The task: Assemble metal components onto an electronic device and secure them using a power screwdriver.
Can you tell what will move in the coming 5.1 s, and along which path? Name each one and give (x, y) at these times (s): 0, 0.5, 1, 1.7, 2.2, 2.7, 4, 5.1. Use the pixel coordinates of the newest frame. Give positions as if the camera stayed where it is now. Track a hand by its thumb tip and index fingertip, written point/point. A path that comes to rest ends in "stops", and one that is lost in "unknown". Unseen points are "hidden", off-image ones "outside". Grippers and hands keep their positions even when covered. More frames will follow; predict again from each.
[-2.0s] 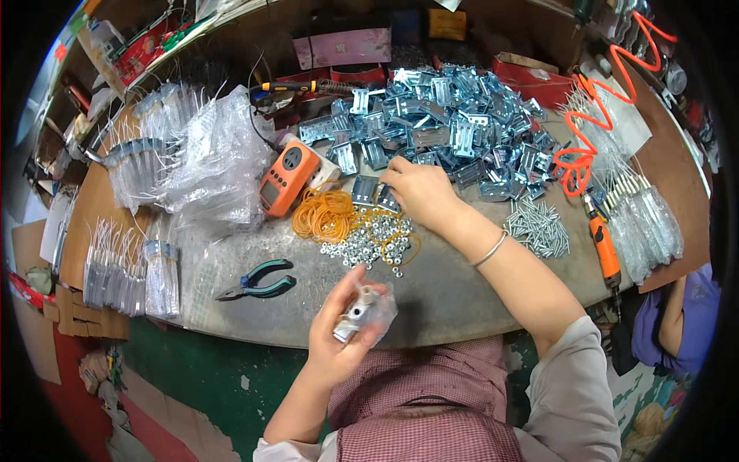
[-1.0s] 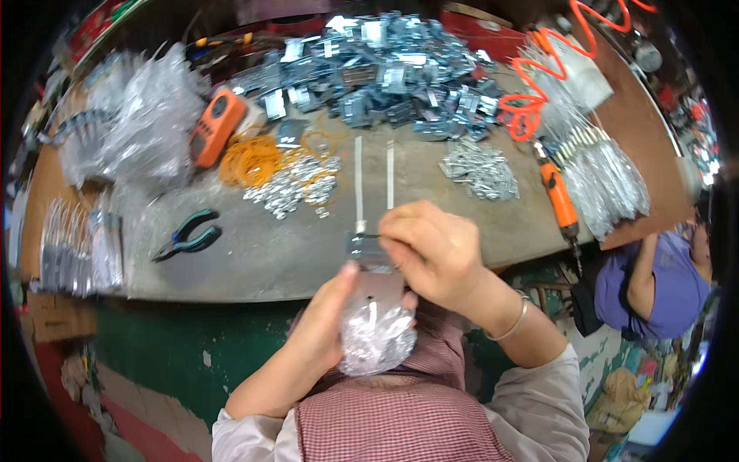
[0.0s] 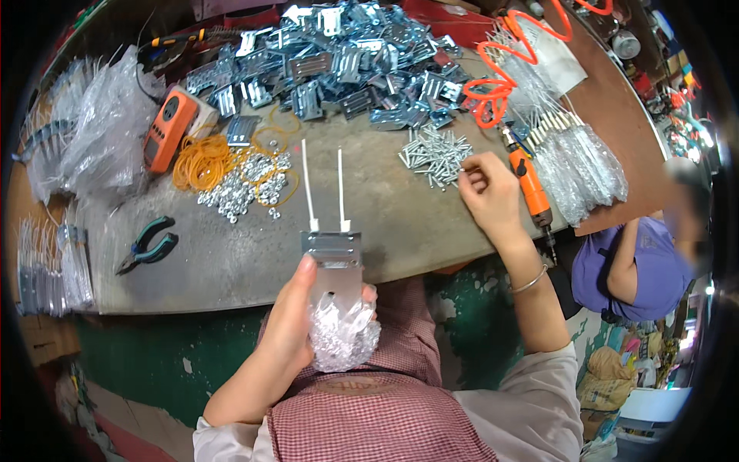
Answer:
bubble-wrapped heating element with white wires: (337, 300) (347, 302) (347, 304) (344, 270) (366, 263) (375, 260) (346, 265) (351, 266)
ribbed metal bracket: (331, 248) (339, 248) (340, 252) (340, 213) (372, 212) (380, 208) (342, 215) (346, 224)
ribbed metal bracket: (241, 129) (241, 129) (241, 129) (241, 129) (248, 131) (347, 217) (323, 221) (329, 231)
silver screw: (466, 171) (364, 266) (370, 255) (324, 237) (347, 229) hidden hidden hidden
orange power screwdriver: (529, 185) (529, 185) (529, 185) (529, 185) (529, 185) (529, 185) (529, 185) (466, 211)
left hand: (304, 255)/(351, 270) (318, 258)/(363, 269) (333, 271)/(366, 274) (344, 264)/(348, 246) (226, 120)/(224, 109) (327, 211)/(322, 205) (351, 269)/(325, 228) (354, 282)/(327, 236)
right hand: (463, 176)/(467, 167) (382, 275)/(380, 262) (386, 271)/(368, 248) (343, 307)/(349, 213) (361, 280)/(373, 212) (373, 278)/(383, 204) (410, 261)/(428, 194) (489, 203)/(473, 185)

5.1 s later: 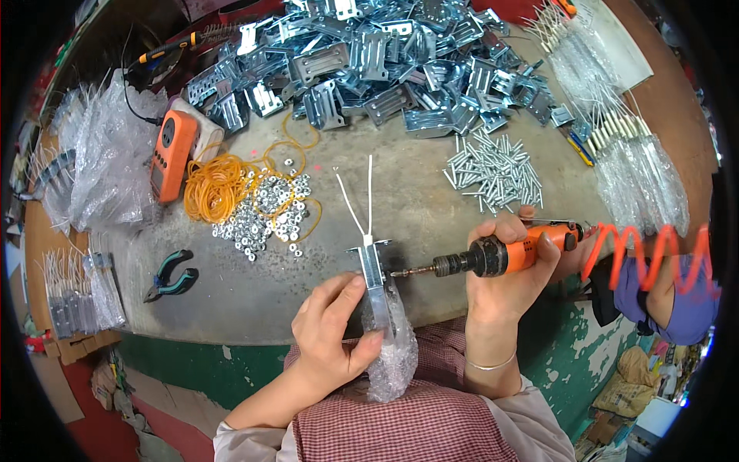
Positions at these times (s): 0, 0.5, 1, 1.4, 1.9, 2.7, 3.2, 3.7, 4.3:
bubble-wrapped heating element with white wires: (385, 314) (386, 316) (389, 314) (398, 313) (397, 311) (386, 312) (388, 311) (385, 312) (411, 311)
ribbed metal bracket: (380, 263) (385, 263) (386, 262) (397, 261) (399, 258) (386, 267) (388, 267) (387, 269) (417, 258)
ribbed metal bracket: (361, 267) (363, 266) (364, 266) (369, 266) (370, 265) (359, 265) (363, 262) (360, 262) (382, 264)
small silver nut: hidden hidden hidden hidden hidden (361, 289) (366, 295) (365, 297) (392, 278)
left hand: (387, 330)/(357, 279) (390, 331)/(366, 281) (391, 328)/(367, 275) (351, 308)/(338, 264) (289, 279)/(289, 263) (363, 293)/(358, 283) (362, 300)/(362, 289) (363, 303)/(357, 292) (198, 285)/(183, 262)
right hand: (549, 239)/(532, 212) (544, 235)/(525, 208) (542, 227)/(521, 190) (540, 230)/(520, 192) (537, 230)/(520, 193) (538, 230)/(524, 204) (542, 235)/(526, 209) (545, 237)/(528, 208) (546, 230)/(529, 199)

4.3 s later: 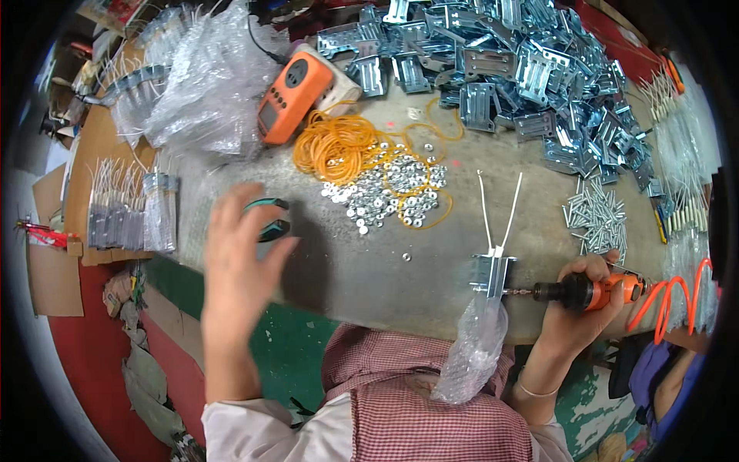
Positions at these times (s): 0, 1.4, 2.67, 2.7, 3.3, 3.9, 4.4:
bubble-wrapped heating element with white wires: (483, 323) (504, 327) (547, 317) (547, 316) (543, 309) (550, 306) (474, 324)
ribbed metal bracket: (505, 275) (517, 275) (551, 271) (551, 270) (544, 264) (553, 262) (484, 271)
ribbed metal bracket: (480, 273) (499, 275) (539, 271) (540, 270) (532, 264) (541, 261) (465, 271)
teal and black pliers: (261, 222) (465, 334) (502, 324) (497, 325) (486, 333) (487, 321) (262, 228)
left hand: (277, 241)/(271, 213) (480, 438)/(490, 235) (563, 381)/(584, 248) (559, 384)/(582, 250) (567, 389)/(611, 284) (589, 359)/(603, 272) (407, 308)/(391, 267)

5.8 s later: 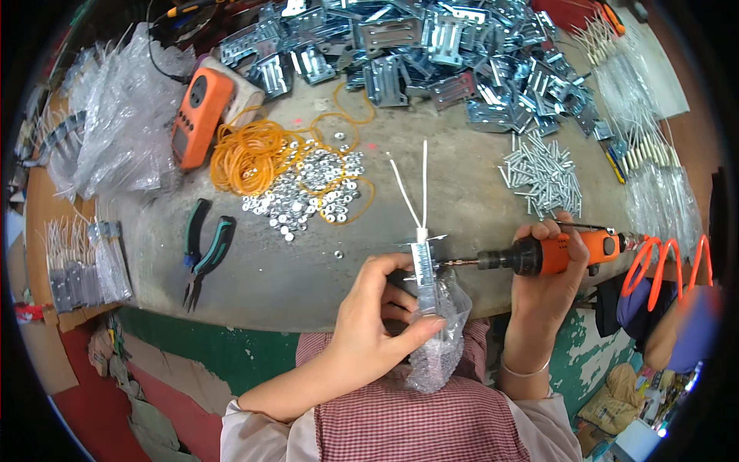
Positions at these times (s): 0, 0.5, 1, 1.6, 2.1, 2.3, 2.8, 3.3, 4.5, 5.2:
bubble-wrapped heating element with white wires: (433, 312) (431, 310) (430, 313) (430, 330) (444, 327) (460, 322) (454, 324) (463, 322) (418, 334) (419, 328)
ribbed metal bracket: (434, 259) (434, 259) (433, 262) (437, 284) (454, 279) (471, 271) (464, 264) (477, 267) (417, 293) (414, 288)
ribbed metal bracket: (412, 263) (411, 263) (410, 266) (412, 290) (429, 281) (445, 275) (436, 267) (451, 269) (386, 289) (382, 288)
orange power screwdriver: (554, 253) (550, 251) (551, 254) (550, 263) (555, 262) (562, 257) (562, 248) (565, 249) (544, 281) (540, 278)
left hand: (440, 323)/(409, 263) (440, 323)/(409, 264) (439, 322)/(409, 265) (438, 340)/(410, 287) (327, 270)/(326, 251) (342, 277)/(343, 259) (406, 299)/(399, 292) (414, 308)/(414, 296) (380, 328)/(386, 309) (374, 338)/(384, 303)
right hand: (577, 233)/(567, 215) (570, 230)/(561, 213) (572, 231)/(562, 215) (570, 243)/(556, 220) (572, 243)/(553, 226) (575, 238)/(557, 222) (577, 234)/(558, 218) (578, 233)/(558, 215) (571, 251)/(548, 237) (567, 239)/(543, 232)

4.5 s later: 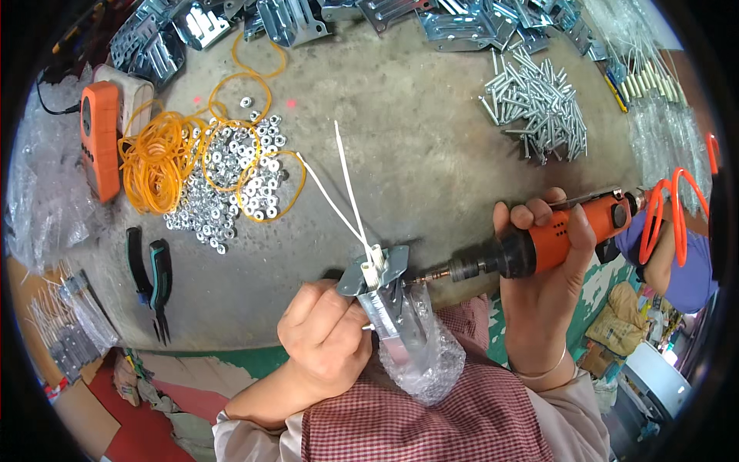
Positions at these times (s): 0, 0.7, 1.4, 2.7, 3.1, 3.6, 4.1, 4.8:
bubble-wrapped heating element with white wires: (404, 335) (404, 331) (409, 315) (227, 264) (161, 327) (260, 301) (353, 347) (400, 314)
ribbed metal bracket: (395, 283) (390, 279) (400, 252) (336, 337) (241, 368) hidden hidden hidden
ribbed metal bracket: (356, 284) (348, 287) (371, 256) hidden hidden hidden hidden hidden
orange power screwdriver: (552, 239) (547, 237) (553, 220) (631, 164) stops
left hand: (362, 322)/(362, 303) (357, 333)/(358, 296) (393, 364)/(344, 288) (160, 363)/(128, 319) (209, 375)/(206, 303) (268, 364)/(180, 297) (354, 429)/(350, 331) (365, 348)/(332, 311)
right hand: (588, 211)/(556, 189) (584, 196)/(550, 184) (587, 193)/(558, 169) (330, 362)/(297, 297) (279, 318)/(272, 285) (283, 210)/(278, 187) (569, 227)/(426, 198) unknown

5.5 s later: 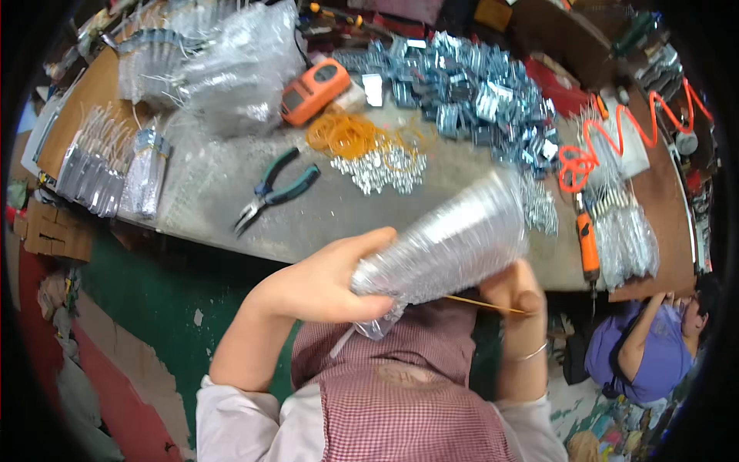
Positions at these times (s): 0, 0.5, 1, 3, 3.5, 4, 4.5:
bubble-wrapped heating element with white wires: (439, 252) (402, 281) (191, 166) hidden (149, 168) stops
yellow rubber band: (485, 304) (377, 285) hidden hidden hidden hidden hidden
bubble-wrapped heating element with white wires: hidden hidden hidden (244, 49) (383, 226) (406, 233) (443, 287)
ribbed metal bracket: hidden hidden hidden (516, 152) (503, 154) (516, 179) (472, 237)
left hand: (395, 309)/(404, 256) (362, 296)/(363, 255) (223, 175)/(178, 148) (253, 3)/(261, 1) (402, 241)/(406, 204) (416, 242)/(422, 202) (450, 289)/(463, 257)
right hand: (545, 293)/(469, 220) (432, 288)/(424, 253) (385, 290)/(361, 272) unknown

